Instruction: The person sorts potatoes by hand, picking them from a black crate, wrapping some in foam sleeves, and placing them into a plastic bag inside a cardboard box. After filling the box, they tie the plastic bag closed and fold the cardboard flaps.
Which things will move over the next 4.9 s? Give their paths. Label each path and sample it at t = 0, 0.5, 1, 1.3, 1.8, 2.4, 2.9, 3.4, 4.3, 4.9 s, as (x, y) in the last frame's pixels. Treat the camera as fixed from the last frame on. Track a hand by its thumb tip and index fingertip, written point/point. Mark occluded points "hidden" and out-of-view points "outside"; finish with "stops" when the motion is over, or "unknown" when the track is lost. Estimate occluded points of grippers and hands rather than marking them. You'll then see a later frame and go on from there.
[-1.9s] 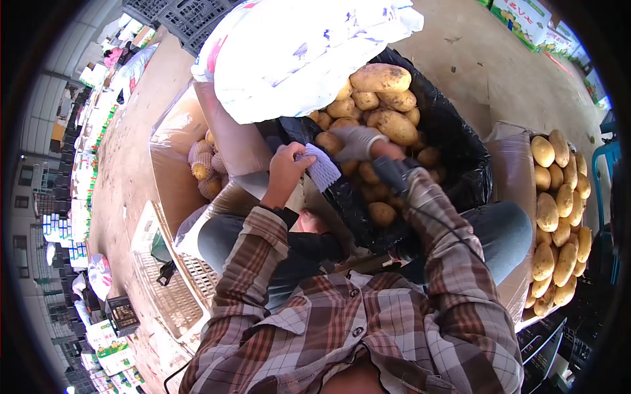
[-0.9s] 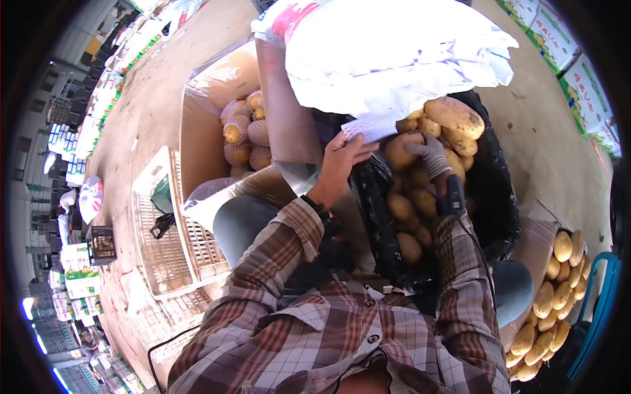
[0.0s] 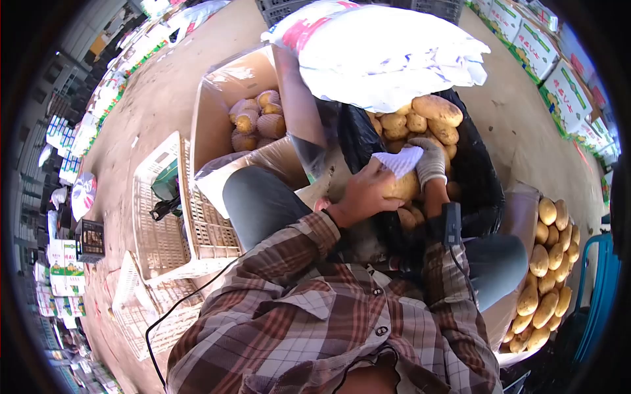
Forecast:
white foam net sleeve: (398, 161) (408, 166) (312, 111) (247, 126) hidden hidden hidden hidden hidden hidden
large oval yellow potato: (402, 184) (380, 160) (314, 113) (244, 133) hidden hidden hidden hidden hidden hidden
yellow potato: hidden hidden (414, 154) (414, 154) (409, 145) (579, 252) (577, 262) hidden hidden hidden
yellow potato: hidden hidden hidden hidden hidden hidden (490, 172) (556, 216) (560, 231) (560, 231)
left hand: (399, 202)/(397, 168) (346, 151)/(382, 158) (302, 114)/(301, 106) (235, 126)/(235, 117) (409, 179)/(409, 179) (430, 196)/(433, 187) (536, 193)/(528, 185) (398, 174)/(406, 164) (394, 163)/(388, 159) (394, 188)/(394, 184)
right hand: (408, 145)/(406, 140) (394, 143)/(382, 139) (345, 147)/(348, 136) (425, 138)/(428, 138) (418, 163)/(420, 158) (571, 250)/(583, 244) (541, 233)/(565, 221) (551, 221)/(563, 204) (382, 177)/(382, 167) (507, 177)/(507, 161)

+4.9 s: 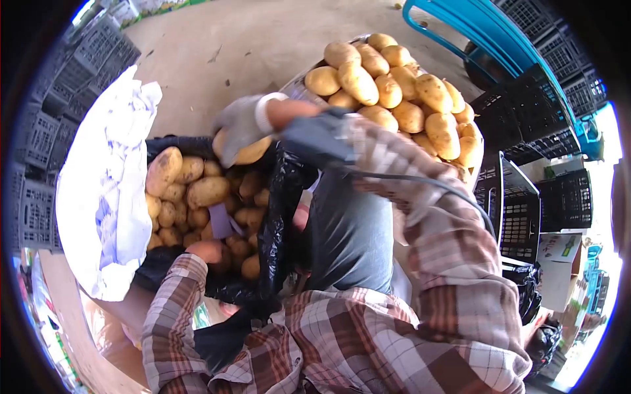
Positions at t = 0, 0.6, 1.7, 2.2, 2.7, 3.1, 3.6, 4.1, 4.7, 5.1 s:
yellow potato: (245, 148) (422, 91) hidden hidden hidden hidden hidden hidden hidden hidden
yellow potato: hidden (222, 197) (469, 122) (442, 93) (442, 93) (442, 93) hidden hidden hidden hidden
round yellow potato: hidden hidden hidden hidden hidden (224, 193) (374, 76) hidden hidden hidden
left hand: (221, 259)/(219, 253) (232, 206)/(227, 185) (195, 235)/(198, 230) (232, 228)/(228, 224) (260, 209)/(258, 207) (216, 178)/(227, 183) (279, 170)/(283, 169) (230, 283)/(229, 272) (234, 270)/(235, 267) (222, 212)/(221, 212)
right hand: (230, 164)/(222, 139) (404, 126)/(417, 91) (480, 122)/(485, 132) (473, 118)/(477, 122) (472, 112)/(474, 111) (462, 89)/(462, 83) (374, 97)/(371, 51) (247, 149)/(235, 128) (246, 246)/(246, 240) (242, 196)/(233, 177)

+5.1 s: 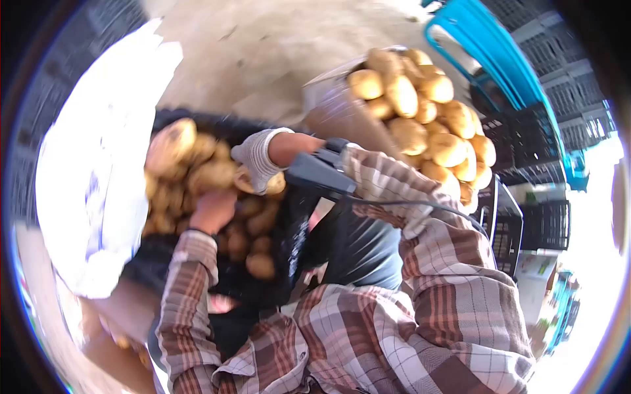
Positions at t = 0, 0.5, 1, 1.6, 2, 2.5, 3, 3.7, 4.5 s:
yellow potato: (260, 180) (448, 108) (445, 118) stops
left hand: (231, 203)/(228, 203) (262, 204)/(258, 201) (330, 138)/(319, 122) (191, 193)/(188, 189) (246, 201)/(247, 194) (252, 191)/(252, 173) (277, 201)/(279, 190) (358, 123)/(341, 106) (241, 185)/(235, 188)
right hand: (264, 189)/(253, 167) (459, 126)/(460, 106) (390, 186)/(407, 128) (449, 94)/(441, 87) (454, 89)/(447, 83) (471, 82)/(470, 69) (412, 183)/(415, 155) (479, 92)/(491, 73) (467, 98)/(466, 80)

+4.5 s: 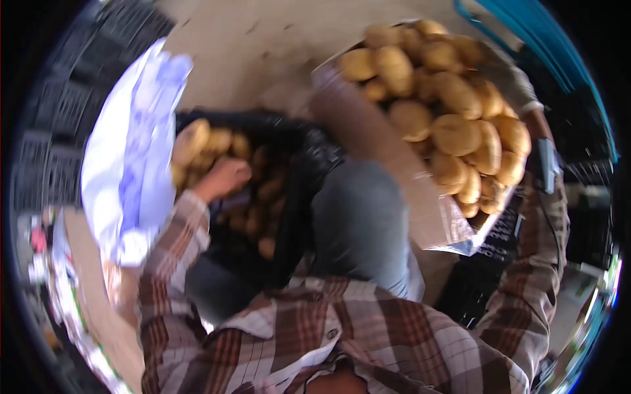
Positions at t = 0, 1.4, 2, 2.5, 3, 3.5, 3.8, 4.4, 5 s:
yellow potato: hidden hidden (222, 163) (313, 178) (503, 114) hidden hidden hidden hidden
potato with a brown scar: hidden hidden hidden hidden hidden hidden hidden (270, 134) (528, 216)
left hand: (249, 174)/(245, 176) (258, 161)/(256, 153) (231, 167)/(219, 169) (312, 176)/(322, 169) (260, 204)/(258, 200) (273, 202)/(275, 188) (288, 164)/(283, 149) (268, 137)/(271, 113) (359, 124)/(337, 139)
right hand: (484, 67)/(482, 47) (353, 157)/(352, 137) (337, 156)/(336, 139) (319, 193)/(308, 143) (499, 135)/(510, 115) (306, 163)/(290, 131) (280, 168)/(276, 143) (326, 188)/(327, 137) (531, 212)/(539, 202)

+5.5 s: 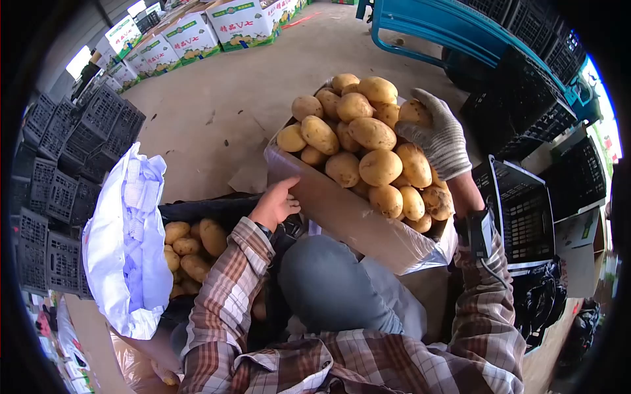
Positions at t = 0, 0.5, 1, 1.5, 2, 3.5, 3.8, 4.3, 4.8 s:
potato with a brown scar: (414, 115) (306, 95) hidden hidden hidden hidden hidden hidden hidden
left hand: (296, 176)/(293, 188) (271, 165)/(270, 171) (272, 171)/(272, 179) (277, 180)/(272, 181) (276, 174)/(271, 174) (301, 250)/(290, 219) (287, 267)/(257, 249) (279, 308)/(273, 304) (279, 176)/(281, 177)
right hand: (401, 128)/(415, 94) (306, 112)/(303, 107) (313, 110)/(301, 95) (455, 235)/(474, 220) (444, 226)/(455, 219) (370, 278)/(358, 270) (355, 266)/(340, 259) (370, 279)/(344, 262) (476, 252)/(469, 251)

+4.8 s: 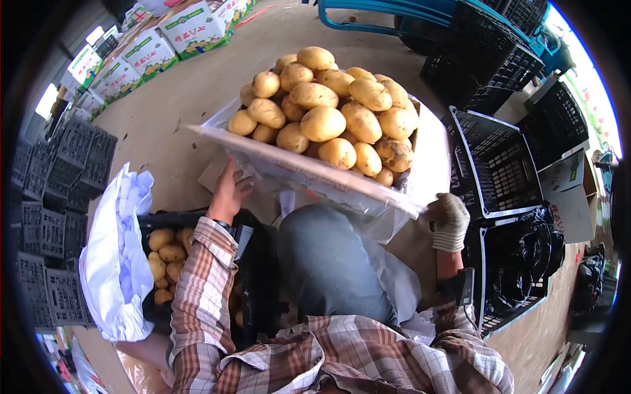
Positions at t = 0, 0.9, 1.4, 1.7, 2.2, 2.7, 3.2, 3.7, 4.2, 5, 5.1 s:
clear plastic liner bag: (315, 177) (315, 177) (315, 177) (302, 203) (295, 205) (290, 193) (312, 175) (320, 108) (323, 136) (327, 143) (329, 141)
cardboard box of potatoes: (325, 138) (331, 151) (325, 143) (325, 128) stops
left hand: (232, 159)/(238, 161) (202, 115)/(211, 116) (180, 107)/(189, 103) (191, 101)/(204, 99) (196, 25)/(198, 32) (210, 132)/(208, 144) (201, 90)/(205, 94) (156, 33)/(161, 33) (317, 109)/(320, 97) (239, 53)/(224, 61) (247, 49)/(235, 58)
right hand: (445, 197)/(438, 198) (461, 151)/(456, 156) (434, 72)/(427, 74) (435, 37)/(425, 50) (411, 30)/(417, 41) (448, 60)/(464, 52) (468, 34)/(469, 38) (452, 126)/(451, 115) (337, 103)/(316, 73) (312, 34)/(303, 26) (318, 22)/(317, 13)

